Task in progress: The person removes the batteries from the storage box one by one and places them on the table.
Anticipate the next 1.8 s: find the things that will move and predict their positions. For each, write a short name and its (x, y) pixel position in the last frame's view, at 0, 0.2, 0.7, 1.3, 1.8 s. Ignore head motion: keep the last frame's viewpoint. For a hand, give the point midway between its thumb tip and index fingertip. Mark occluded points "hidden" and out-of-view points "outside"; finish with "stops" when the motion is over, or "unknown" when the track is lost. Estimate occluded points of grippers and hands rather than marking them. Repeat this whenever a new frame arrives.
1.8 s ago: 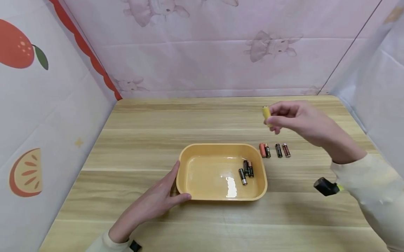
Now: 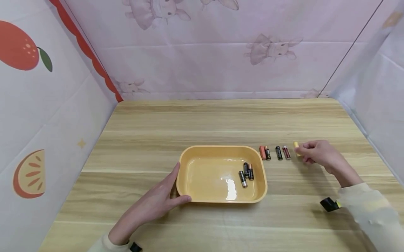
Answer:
right hand: (292, 152) (291, 155) (290, 155) (293, 152) (273, 145)

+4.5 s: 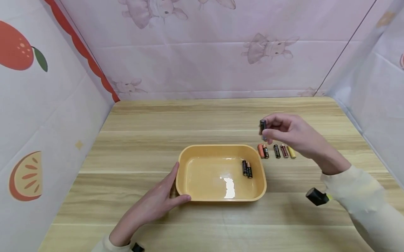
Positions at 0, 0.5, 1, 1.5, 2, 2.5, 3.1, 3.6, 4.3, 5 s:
black and silver battery: (263, 130) (294, 134) (309, 142) (312, 144) (300, 151) stops
right hand: (259, 132) (289, 135) (304, 142) (304, 143) (294, 150) (293, 150) (295, 141) (261, 149) (241, 169) (236, 167)

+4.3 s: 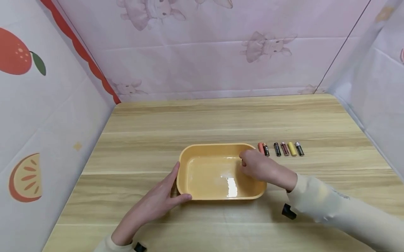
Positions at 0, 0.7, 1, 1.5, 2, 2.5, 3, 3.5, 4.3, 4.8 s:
black battery: (240, 166) (236, 165) (233, 162) (230, 150) (250, 132) (284, 120) (324, 113) (337, 118) (320, 135) (310, 148)
right hand: (241, 167) (236, 165) (230, 164) (226, 152) (246, 134) (280, 122) (320, 113) (332, 118) (317, 135) (305, 147)

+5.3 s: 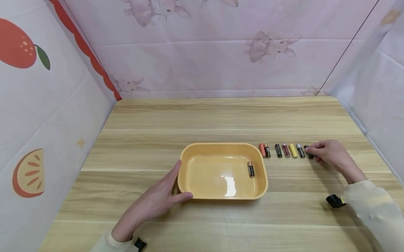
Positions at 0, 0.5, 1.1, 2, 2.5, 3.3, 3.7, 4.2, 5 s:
black and copper battery: (251, 169) (251, 169) (251, 169) (251, 169) (248, 166) (225, 164) (230, 159) (263, 132) (322, 113)
right hand: (303, 152) (303, 150) (308, 143) (249, 160) (244, 174) (224, 168) (227, 160) (258, 135) (316, 117)

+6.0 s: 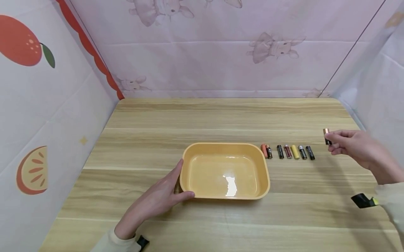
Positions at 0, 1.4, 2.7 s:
black and copper battery: (328, 137) (317, 152) (318, 153)
right hand: (320, 138) (313, 154) (317, 152)

